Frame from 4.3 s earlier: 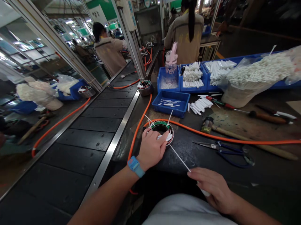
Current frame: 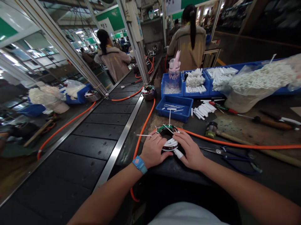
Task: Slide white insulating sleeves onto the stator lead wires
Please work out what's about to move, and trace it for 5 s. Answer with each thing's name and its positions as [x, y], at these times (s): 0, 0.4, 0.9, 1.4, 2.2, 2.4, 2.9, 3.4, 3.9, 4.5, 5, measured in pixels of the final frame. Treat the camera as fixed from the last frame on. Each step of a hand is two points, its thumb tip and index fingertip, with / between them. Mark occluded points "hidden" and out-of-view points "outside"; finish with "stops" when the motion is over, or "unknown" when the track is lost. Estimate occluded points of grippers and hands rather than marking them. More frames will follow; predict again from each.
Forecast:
long thin white insulating sleeve: hidden hidden hidden hidden [195, 152] [191, 161] [182, 154] [177, 148] [172, 135] hidden hidden
left hand: [173, 154]/[167, 142] [173, 150]/[169, 139] [172, 145]/[174, 142] [172, 143]/[172, 142] [173, 144]/[174, 142] [173, 145]/[174, 142] [173, 146]/[173, 133] [173, 145]/[178, 142] [171, 146]/[178, 142] [173, 147]/[172, 145] [181, 153]/[170, 146]
right hand: [178, 152]/[172, 138] [205, 128]/[199, 123] [183, 153]/[172, 145] [259, 93]/[267, 85] [221, 177]/[214, 174] [216, 192]/[210, 186] [197, 169]/[189, 169] [181, 156]/[181, 152] [176, 146]/[177, 147] [179, 127]/[178, 129] [172, 142]/[173, 142]

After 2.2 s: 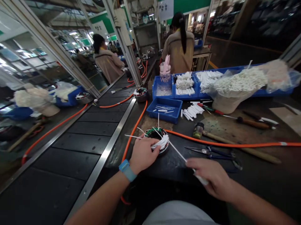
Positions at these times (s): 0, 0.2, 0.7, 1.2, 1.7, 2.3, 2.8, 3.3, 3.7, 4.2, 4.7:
long thin white insulating sleeve: [179, 153] [176, 162] [168, 155] [163, 149] [159, 137] hidden hidden hidden hidden hidden hidden
left hand: [160, 146]/[162, 144] [160, 146]/[162, 144] [160, 147]/[160, 135] [159, 147]/[165, 144] [158, 148]/[164, 144] [159, 149]/[159, 147] [168, 154]/[158, 148] [169, 155]/[157, 147] [167, 152]/[158, 147] [159, 158]/[158, 145] [166, 150]/[163, 143]
right hand: [201, 177]/[193, 173] [199, 191]/[190, 185] [181, 169]/[173, 170] [167, 157]/[167, 154] [163, 148]/[164, 148] [165, 129]/[165, 131] [160, 144]/[160, 143] [161, 144]/[162, 146] [158, 141]/[159, 144] [164, 136]/[161, 135] [248, 94]/[251, 90]

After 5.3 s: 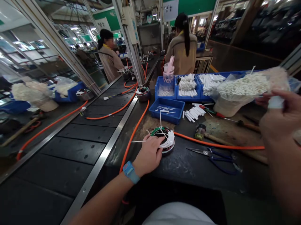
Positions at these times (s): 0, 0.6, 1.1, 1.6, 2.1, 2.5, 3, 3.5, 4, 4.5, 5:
long thin white insulating sleeve: hidden [181, 165] [181, 166] [169, 151] [168, 150] [167, 142] [164, 135] hidden hidden hidden hidden
left hand: [161, 149]/[167, 140] [163, 149]/[166, 140] [163, 149]/[166, 139] [163, 148]/[169, 147] [163, 148]/[170, 146] [163, 148]/[170, 146] [163, 149]/[165, 149] [170, 156]/[164, 147] [172, 154]/[167, 146] [170, 161]/[168, 144] [161, 158]/[162, 150]
right hand: [268, 100]/[267, 92] [202, 199]/[195, 196] [203, 202]/[195, 197] [172, 157]/[172, 151] [171, 157]/[172, 154] [169, 150]/[172, 150] [164, 146]/[168, 148] [169, 149]/[168, 148] [162, 139]/[165, 142] [206, 155]/[198, 150] [233, 165]/[211, 148]

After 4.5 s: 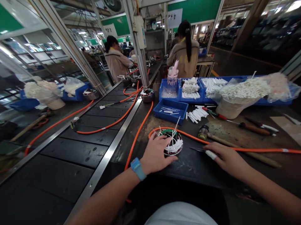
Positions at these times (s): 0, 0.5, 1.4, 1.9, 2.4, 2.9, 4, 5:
blue-handled needle-nose pliers: [214, 154] [217, 156] [191, 190] [197, 199] [204, 208] [211, 219] [212, 155] [197, 147]
left hand: [175, 157]/[173, 142] [166, 155]/[167, 147] [167, 153]/[167, 144] [167, 154]/[168, 145] [167, 154]/[168, 146] [167, 154]/[167, 146] [170, 155]/[169, 145] [174, 139]/[173, 140]
right hand: [210, 153]/[201, 149] [236, 165]/[214, 148] [218, 177]/[208, 170] [187, 193]/[173, 181] [181, 196]/[174, 177] outside/[215, 218] [219, 172]/[213, 157] [199, 145]/[194, 143]

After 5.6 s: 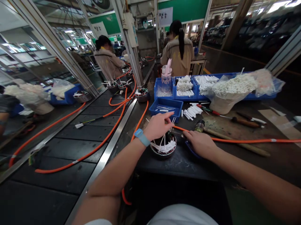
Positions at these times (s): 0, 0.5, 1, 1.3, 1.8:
blue-handled needle-nose pliers: [189, 141] [185, 137] [179, 136] [178, 137] [198, 144]
left hand: [173, 125]/[175, 118] [151, 127]/[153, 120] [149, 126]/[152, 127] [153, 133]/[156, 133] [156, 142]/[160, 133]
right hand: [191, 140]/[185, 135] [186, 134]/[180, 129] [179, 132]/[175, 130] [178, 133]/[171, 131] [198, 142]/[189, 138]

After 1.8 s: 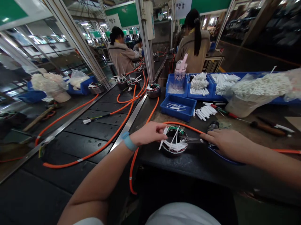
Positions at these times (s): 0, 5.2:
round motor stator with lead wires: [175, 141] [171, 147]
blue-handled needle-nose pliers: [212, 145] [209, 151]
left hand: [169, 138]/[172, 130] [168, 152]/[170, 156]

